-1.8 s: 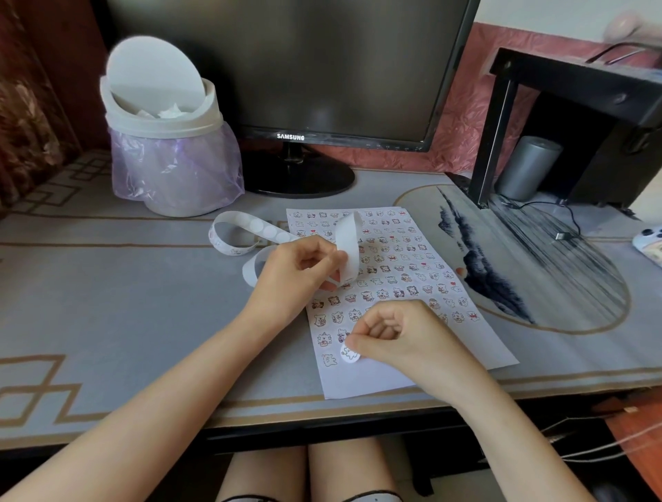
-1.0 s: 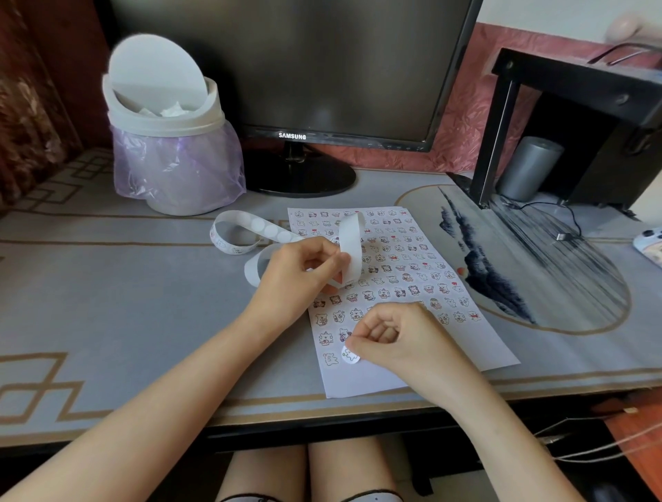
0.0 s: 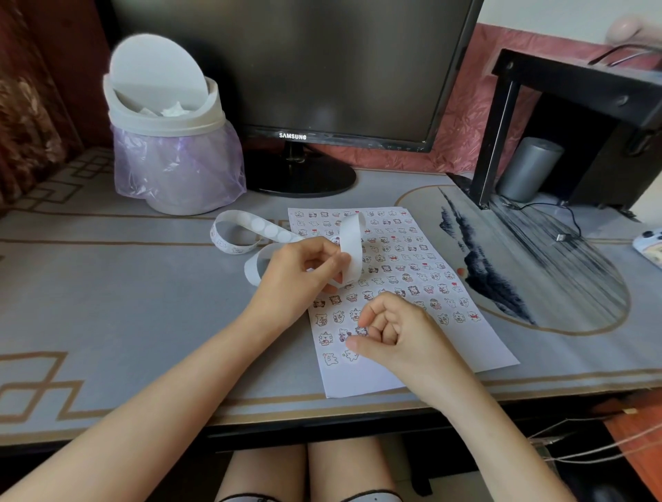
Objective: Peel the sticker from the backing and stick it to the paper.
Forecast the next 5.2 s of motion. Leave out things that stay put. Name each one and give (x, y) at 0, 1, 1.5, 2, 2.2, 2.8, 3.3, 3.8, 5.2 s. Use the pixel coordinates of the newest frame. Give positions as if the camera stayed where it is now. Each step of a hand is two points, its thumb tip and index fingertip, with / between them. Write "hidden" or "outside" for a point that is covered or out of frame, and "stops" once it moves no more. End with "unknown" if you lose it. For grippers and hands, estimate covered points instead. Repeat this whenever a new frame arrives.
white sticker backing strip: (351, 248) (342, 238) (344, 228) (342, 228) (346, 228) (346, 242) stops
small cartoon sticker: hidden (346, 263) (351, 254) (351, 256) (352, 256) (362, 301) (368, 347) stops
left hand: (345, 255)/(346, 267) (332, 232)/(338, 244) (341, 239)/(346, 249) (340, 242)/(346, 253) (342, 244)/(346, 255) (336, 243)/(340, 257) stops
right hand: (344, 339)/(359, 328) (352, 263)/(360, 250) (353, 253)/(355, 244) (355, 254)/(355, 247) (355, 255)/(354, 250) (360, 297)/(364, 294) (360, 339)/(367, 339) (361, 340)/(366, 342) (358, 335)/(372, 321)

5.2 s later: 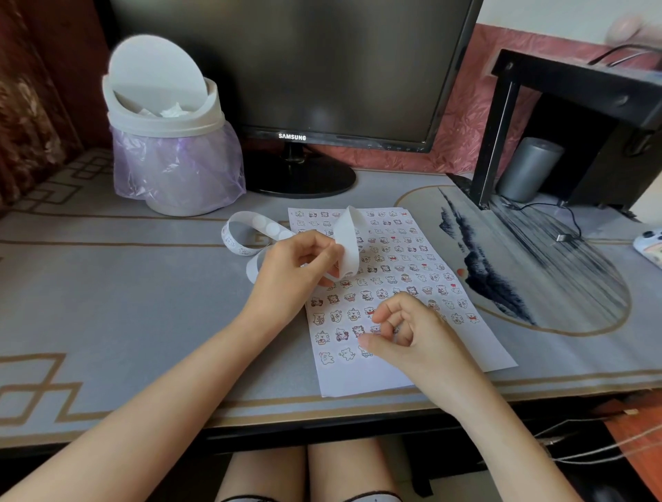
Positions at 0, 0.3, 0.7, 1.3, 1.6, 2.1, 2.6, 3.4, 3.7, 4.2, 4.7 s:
small cartoon sticker: hidden hidden (346, 266) (352, 258) (352, 260) (352, 262) (371, 285) (385, 347) stops
right hand: (358, 336)/(372, 322) (368, 336)/(370, 318) (350, 267)/(356, 253) (357, 257)/(357, 250) (356, 257)/(356, 251) (355, 261)/(355, 256) (372, 287)/(377, 283) (378, 339)/(384, 339) (378, 339)/(383, 341) (377, 339)/(388, 319) (375, 332)/(388, 322)

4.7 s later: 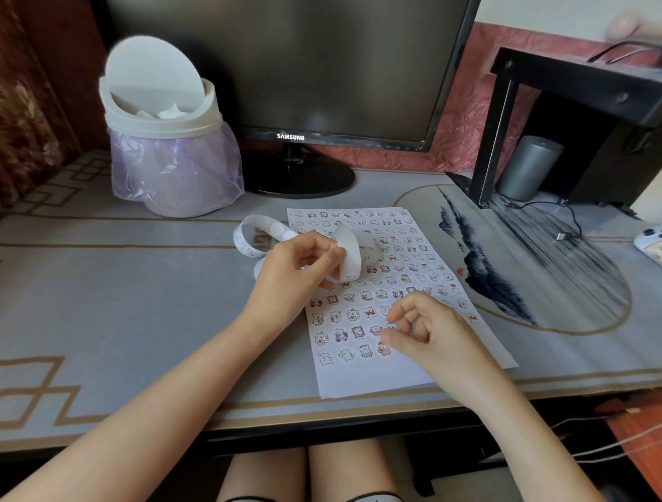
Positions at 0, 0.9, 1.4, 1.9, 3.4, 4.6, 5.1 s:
small cartoon sticker: hidden (349, 270) (355, 260) (353, 261) (404, 345) stops
right hand: (375, 333)/(387, 322) (364, 274)/(368, 269) (354, 262)/(359, 252) (355, 262)/(356, 254) (394, 336)/(400, 337) (393, 338)/(406, 323) (392, 337)/(405, 321)

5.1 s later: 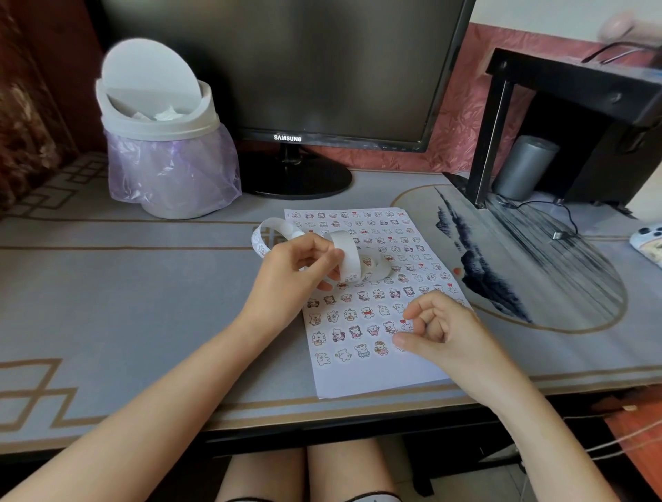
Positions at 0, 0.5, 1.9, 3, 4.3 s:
small cartoon sticker: hidden (349, 274) (354, 267) (420, 338) (418, 341)
right hand: (389, 337)/(402, 320) (372, 274)/(379, 266) (355, 267)/(354, 260) (414, 333)/(418, 330) (410, 338)/(421, 320)

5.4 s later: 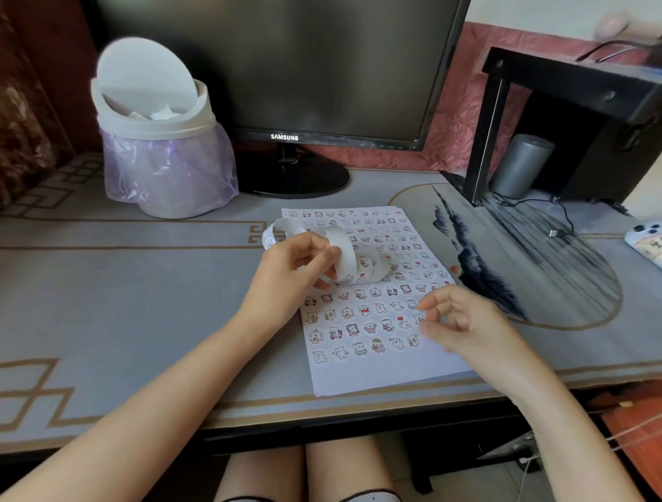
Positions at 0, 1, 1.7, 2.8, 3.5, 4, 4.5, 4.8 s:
white sticker backing strip: (345, 254) (344, 237) (344, 238) (343, 237) (346, 239) (348, 250) stops
small cartoon sticker: hidden (348, 260) (350, 264) (350, 265) (349, 267) (395, 290) (432, 332) (432, 335)
right hand: (415, 327)/(416, 311) (351, 258)/(356, 252) (353, 260)/(353, 255) (354, 262)/(355, 256) (353, 266)/(354, 262) (392, 287)/(397, 286) (422, 326)/(428, 324) (420, 328)/(427, 327)

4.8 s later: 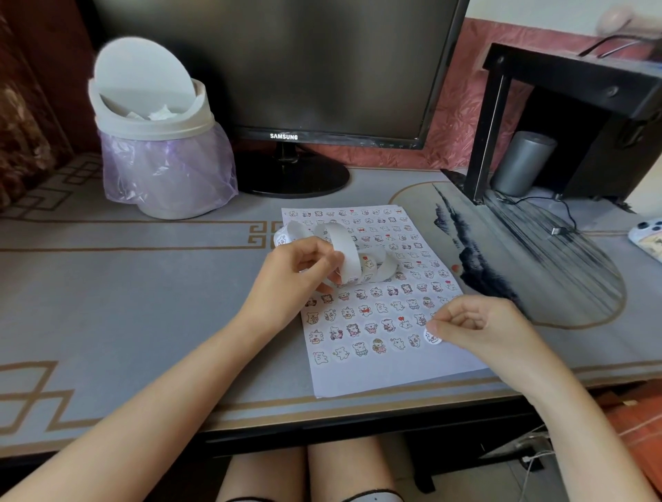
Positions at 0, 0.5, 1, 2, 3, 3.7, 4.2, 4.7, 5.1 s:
white sticker backing strip: (349, 252) (348, 251) (349, 251) (349, 251) (341, 245) (339, 240) (343, 241) (347, 254) (346, 258)
small cartoon sticker: hidden hidden hidden hidden (346, 271) (348, 268) (348, 270) (403, 291) (451, 327)
left hand: (337, 252)/(341, 268) (336, 254)/(340, 268) (337, 253)/(341, 268) (337, 252)/(340, 268) (331, 237)/(335, 252) (345, 251)/(347, 266) (345, 252)/(345, 266) (342, 255)/(339, 271) (343, 262)/(340, 276)
right hand: (421, 328)/(429, 326) (421, 330)/(428, 330) (419, 331)/(429, 328) (424, 336)/(435, 317) (348, 268)/(355, 255) (352, 266)/(353, 256) (351, 267)/(354, 264) (400, 289)/(406, 286) (441, 320)/(446, 320)

